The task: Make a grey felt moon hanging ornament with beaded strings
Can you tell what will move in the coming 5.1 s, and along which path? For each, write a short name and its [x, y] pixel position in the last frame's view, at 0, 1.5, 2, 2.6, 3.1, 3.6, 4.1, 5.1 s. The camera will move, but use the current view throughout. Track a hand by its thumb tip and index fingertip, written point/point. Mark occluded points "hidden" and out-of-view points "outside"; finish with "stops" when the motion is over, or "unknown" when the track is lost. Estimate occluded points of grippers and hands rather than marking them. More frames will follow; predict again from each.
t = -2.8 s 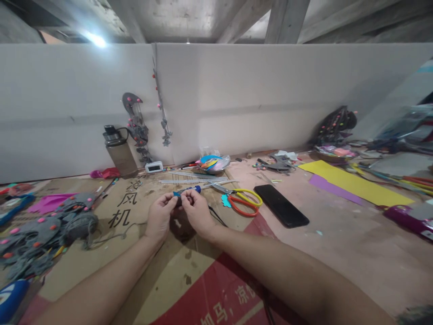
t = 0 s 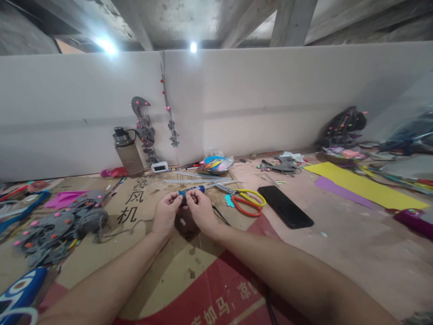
grey yarn-wrapped crescent with blue tip: [183, 198] [183, 196] [185, 194] [185, 198] [183, 197] [182, 194] [166, 187] [165, 189]
blue hot glue gun: [200, 190] [200, 190] [200, 190] [200, 190] [200, 190] [200, 190] [200, 190] [199, 177]
left hand: [185, 196]/[183, 197] [182, 190]/[182, 191] [191, 200]/[185, 192] [187, 195]/[181, 190] [185, 190]/[184, 187] [183, 188]/[183, 187] [166, 180]/[164, 181] [153, 179]/[153, 179]
right hand: [187, 195]/[186, 199] [185, 194]/[185, 192] [189, 191]/[190, 190] [188, 192]/[186, 192] [187, 193]/[183, 190] [187, 193]/[184, 190] [177, 204]/[172, 206] [197, 190]/[198, 180]

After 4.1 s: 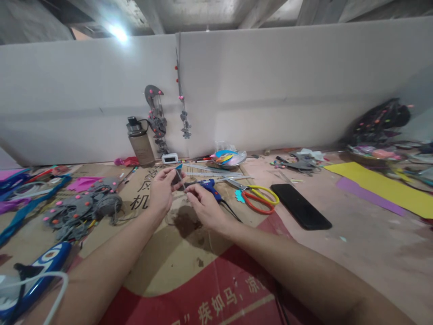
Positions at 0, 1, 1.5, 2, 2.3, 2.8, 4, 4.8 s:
grey yarn-wrapped crescent with blue tip: [177, 177] [175, 179] [175, 178] [175, 178] [175, 178] [175, 178] [190, 178] [193, 180]
blue hot glue gun: [208, 185] [209, 169] [200, 175] [196, 177] [196, 177] [199, 175] hidden hidden
left hand: [177, 170]/[175, 170] [165, 168]/[164, 169] [173, 170]/[172, 170] [174, 171]/[173, 171] [174, 171]/[172, 171] [173, 170]/[172, 171] [190, 179]/[191, 173] [191, 175]/[189, 175]
right hand: [187, 194]/[183, 196] [207, 182]/[209, 172] [195, 185]/[195, 182] [192, 186]/[191, 183] [192, 187]/[190, 183] [193, 187]/[194, 188] [193, 176]/[194, 179] [200, 174]/[200, 174]

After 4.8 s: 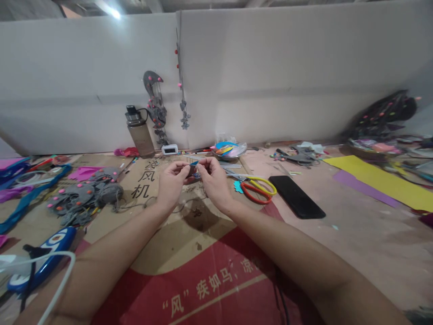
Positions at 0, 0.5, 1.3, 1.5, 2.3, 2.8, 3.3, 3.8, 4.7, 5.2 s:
grey yarn-wrapped crescent with blue tip: [192, 170] [193, 171] [190, 174] [190, 174] [188, 170] [190, 170] [182, 168] [171, 162] [189, 171] [187, 173]
left hand: [191, 165]/[189, 166] [192, 167]/[190, 167] [192, 169]/[190, 170] [192, 168]/[191, 169] [191, 170]/[188, 166] [192, 168]/[189, 166] [181, 161]/[176, 164] [159, 152]/[157, 153] [189, 169]/[186, 169] [185, 167]/[182, 168]
right hand: [199, 164]/[199, 164] [199, 164]/[198, 168] [194, 169]/[194, 172] [196, 168]/[195, 172] [194, 168]/[188, 168] [196, 168]/[188, 167] [187, 180]/[184, 174] [176, 197]/[169, 199] [189, 179]/[195, 175] [195, 176]/[196, 179]

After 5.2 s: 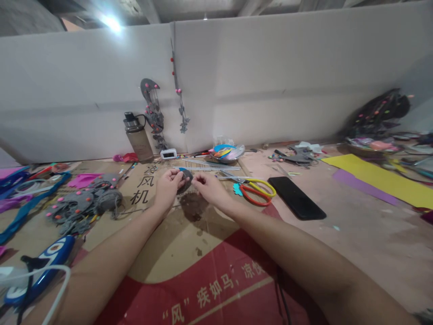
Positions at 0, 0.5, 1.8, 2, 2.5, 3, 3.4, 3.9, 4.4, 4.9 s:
grey yarn-wrapped crescent with blue tip: [185, 177] [176, 173] [176, 176] [175, 175] [175, 175] [179, 167] [186, 171] [191, 174] [193, 176] [194, 180]
blue hot glue gun: [209, 180] [207, 180] [193, 170] [195, 170] [204, 167] [198, 180] hidden hidden hidden hidden
left hand: [184, 171]/[181, 172] [175, 169]/[173, 169] [177, 171]/[174, 172] [176, 171]/[174, 172] [175, 169]/[172, 171] [180, 169]/[177, 167] [186, 168]/[183, 169] [189, 171]/[187, 172] [191, 174]/[190, 174] [194, 177]/[192, 177]
right hand: [194, 180]/[195, 184] [208, 188]/[210, 184] [194, 181]/[192, 171] [195, 181]/[193, 172] [204, 178]/[201, 173] [196, 176]/[200, 174] [191, 174]/[193, 172] [196, 170]/[196, 170] [197, 169]/[195, 171] [198, 175]/[197, 176]

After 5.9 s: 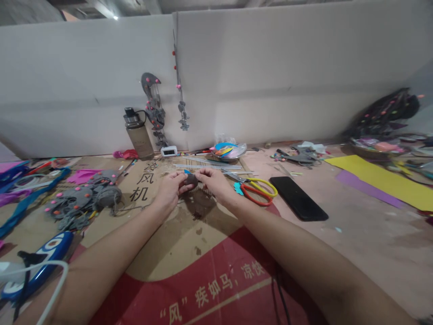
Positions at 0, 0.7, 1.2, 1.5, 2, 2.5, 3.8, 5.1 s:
grey yarn-wrapped crescent with blue tip: [191, 179] [192, 179] [195, 180] [193, 180] [192, 181] [195, 180] [172, 169] [172, 166]
blue hot glue gun: hidden hidden hidden hidden hidden hidden [204, 180] [200, 161]
left hand: [189, 175]/[187, 177] [194, 175]/[192, 176] [196, 176]/[195, 176] [194, 176]/[192, 177] [194, 177]/[191, 179] [198, 179]/[196, 177] [172, 163]/[168, 165] [172, 161]/[171, 162]
right hand: [196, 174]/[197, 177] [195, 174]/[196, 177] [198, 176]/[199, 178] [195, 176]/[198, 178] [195, 176]/[196, 179] [198, 176]/[198, 179] [200, 173]/[205, 181] [199, 174]/[196, 168]

